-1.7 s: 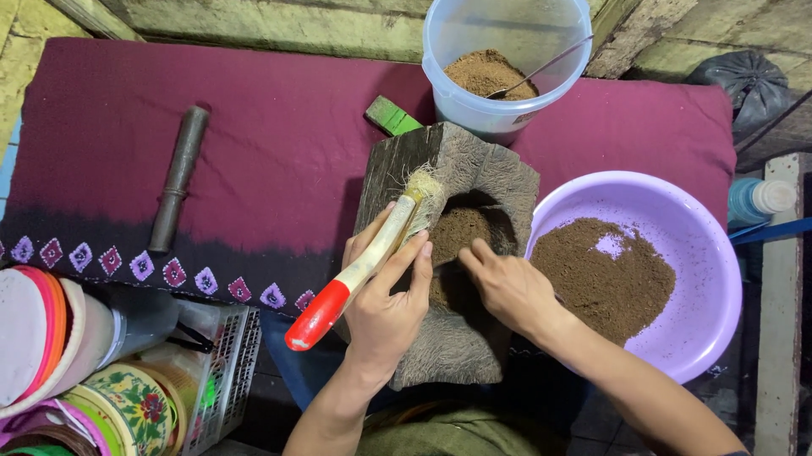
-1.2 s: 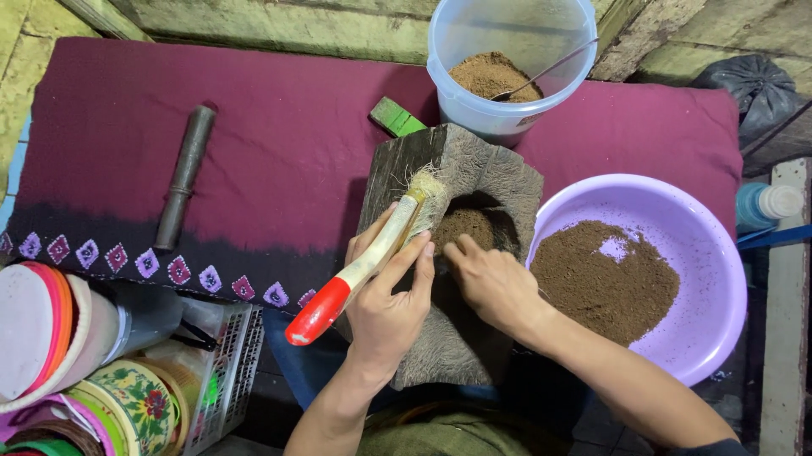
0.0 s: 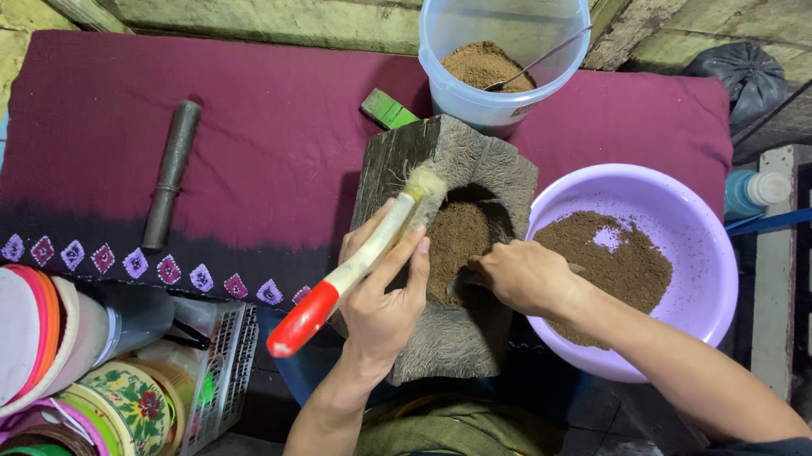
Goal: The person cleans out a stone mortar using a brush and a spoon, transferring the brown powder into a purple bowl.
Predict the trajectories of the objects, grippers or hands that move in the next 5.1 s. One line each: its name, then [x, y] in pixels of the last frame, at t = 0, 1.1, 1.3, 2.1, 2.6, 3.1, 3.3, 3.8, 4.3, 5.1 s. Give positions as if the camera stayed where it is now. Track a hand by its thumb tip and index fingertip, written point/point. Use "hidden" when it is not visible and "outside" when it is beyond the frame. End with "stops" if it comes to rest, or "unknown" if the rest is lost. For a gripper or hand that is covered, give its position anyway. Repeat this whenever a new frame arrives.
paintbrush with red-tipped cream handle: [365, 257] [503, 268] [415, 271] [357, 243] [356, 244] [356, 243] [352, 242] [351, 242] [348, 237] [364, 220]
small metal spoon: [462, 281] [606, 264] [605, 259] [474, 285] [448, 248] [457, 239] [453, 261] [456, 201] [457, 214] [448, 213]
left hand: [427, 237]/[426, 228] [506, 291]/[494, 252] [482, 266]/[478, 223] [427, 227]/[433, 213] [421, 240]/[429, 233] [425, 238]/[431, 229] [427, 237]/[434, 230] [423, 238]/[431, 228] [417, 236]/[424, 224] [436, 233]/[413, 209]
right hand: [492, 268]/[503, 285] [611, 274]/[614, 272] [618, 270]/[620, 258] [495, 288]/[481, 286] [469, 256]/[459, 250] [476, 251]/[472, 246] [475, 271]/[462, 265] [473, 216]/[468, 205] [476, 226]/[467, 214] [468, 222]/[456, 211]

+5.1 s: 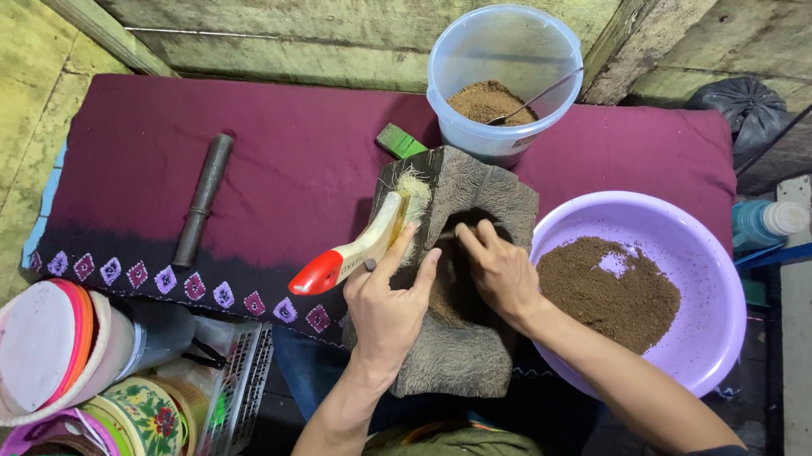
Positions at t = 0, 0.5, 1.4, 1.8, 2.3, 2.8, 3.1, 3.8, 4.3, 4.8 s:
paintbrush with red-tipped cream handle: [370, 238] [370, 235] [354, 225] stops
small metal spoon: [452, 236] [450, 230] [464, 251] [455, 245] [456, 252] [452, 225] [443, 260] [447, 246] [449, 260] [451, 264]
left hand: [436, 250]/[415, 228] [433, 245]/[419, 234] [415, 237]/[404, 226] stops
right hand: [470, 244]/[460, 234] [470, 240]/[458, 229] [484, 251]/[470, 237] [478, 253]/[468, 243] [481, 254]/[465, 240] [471, 236]/[461, 220] [468, 269]/[450, 254] [470, 253]/[450, 237] [470, 266]/[451, 250] [475, 270]/[458, 259]

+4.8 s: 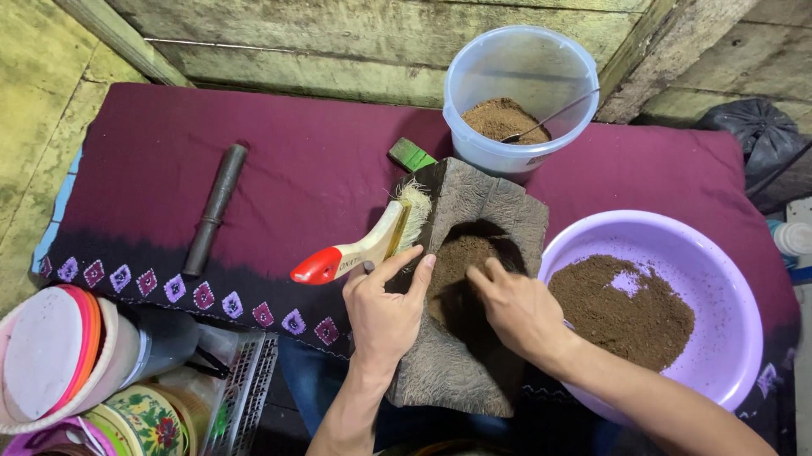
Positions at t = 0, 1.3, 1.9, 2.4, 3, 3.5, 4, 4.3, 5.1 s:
paintbrush with red-tipped cream handle: [372, 242] [359, 238] [359, 237] [354, 241] stops
small metal spoon: [464, 281] [452, 244] [449, 254] [450, 246] [452, 251] [465, 237] [460, 246] [459, 265] [456, 248]
right hand: [489, 288]/[472, 276] [468, 261]/[461, 245] [466, 266]/[453, 252] [469, 259]/[457, 244] [475, 270]/[459, 251] [482, 251]/[475, 236] [479, 258]/[470, 246] [477, 278]/[471, 270] [474, 261]/[466, 248]

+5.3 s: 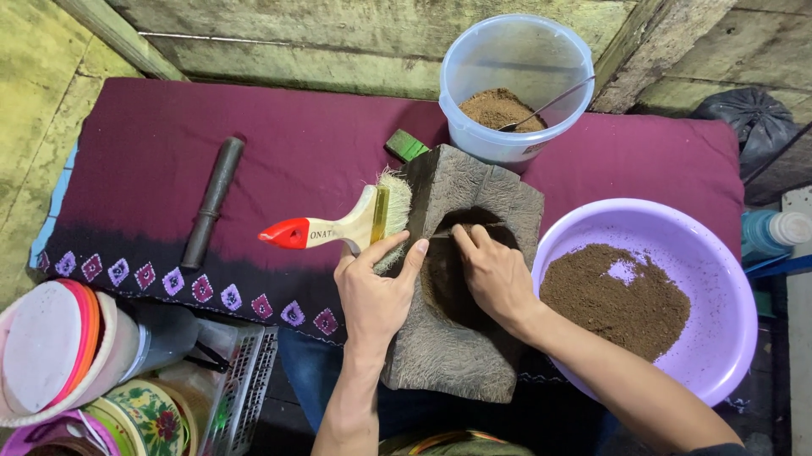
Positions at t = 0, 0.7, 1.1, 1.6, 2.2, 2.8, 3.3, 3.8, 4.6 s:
paintbrush with red-tipped cream handle: [348, 227] [350, 227] [347, 228] [349, 226] [351, 226] [349, 224] [355, 231] [364, 239] [404, 295]
small metal spoon: [448, 236] [456, 250] [445, 238] [462, 285] [467, 272] [464, 226] [462, 285] [481, 300] hidden
left hand: [429, 245]/[410, 232] [429, 244]/[410, 232] [429, 243]/[410, 230] [428, 243]/[409, 230] [428, 242]/[410, 230] [430, 245]/[411, 233] [437, 248]/[416, 236] [448, 253]/[425, 242] [474, 318]/[468, 303]
right hand: [468, 250]/[458, 235] [477, 265]/[468, 256] [462, 254]/[457, 248] [485, 289]/[470, 283] [491, 283]/[481, 278] [479, 244]/[478, 238] [490, 292]/[480, 291] [505, 307]/[495, 307] [485, 328]/[497, 314]

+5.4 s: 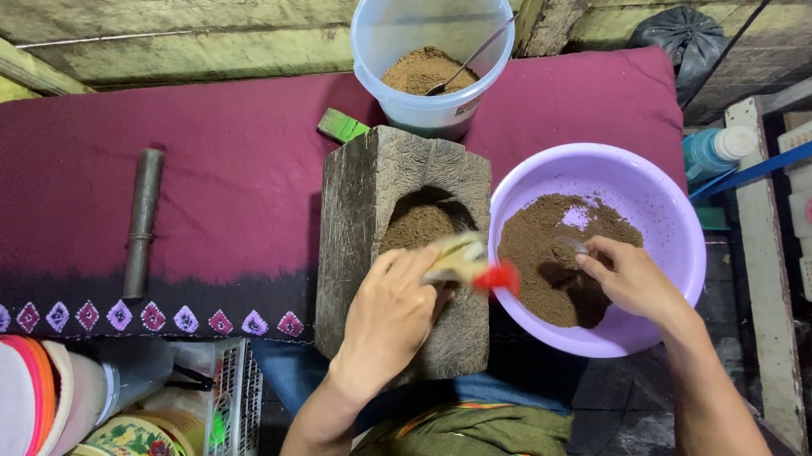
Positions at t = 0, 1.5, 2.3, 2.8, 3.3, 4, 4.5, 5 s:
paintbrush with red-tipped cream handle: [462, 262] [306, 253] [299, 252] [293, 253] stops
small metal spoon: [579, 250] [458, 281] [449, 281] [447, 277] [437, 269] [417, 281] [431, 264] [407, 257]
left hand: [446, 289]/[437, 283] [368, 246]/[357, 229] [369, 241]/[358, 225] stops
right hand: [579, 257]/[583, 266] [473, 270]/[472, 273] [467, 282]/[463, 284] [470, 280]/[459, 283] [455, 280]/[451, 274] [435, 291]/[429, 287] [452, 270]/[444, 265] [438, 272]/[421, 261]

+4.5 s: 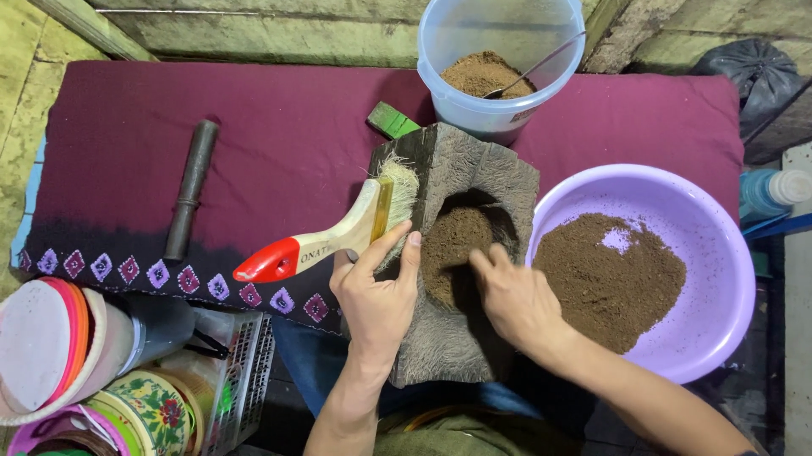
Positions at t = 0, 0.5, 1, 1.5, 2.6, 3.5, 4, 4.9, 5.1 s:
paintbrush with red-tipped cream handle: [345, 233] [345, 234] [350, 235] [350, 234] [351, 237] [366, 330] [371, 327] [526, 283] [519, 286]
small metal spoon: [467, 267] [444, 258] [440, 259] [472, 231] [482, 278] hidden hidden [612, 272] [627, 271]
left hand: [416, 235]/[410, 221] [417, 232]/[409, 220] [418, 232]/[413, 221] [416, 234]/[412, 222] [419, 235]/[415, 226] [446, 285]/[440, 276] [466, 355]/[454, 299] [516, 300]/[503, 293] [496, 309]/[493, 305]
right hand: [487, 277]/[479, 271] [473, 276]/[457, 263] [460, 262]/[448, 259] [499, 239]/[490, 231] [511, 274]/[491, 272] [473, 299]/[484, 290] [475, 287]/[489, 297] [610, 281]/[629, 292] [641, 282]/[649, 280]

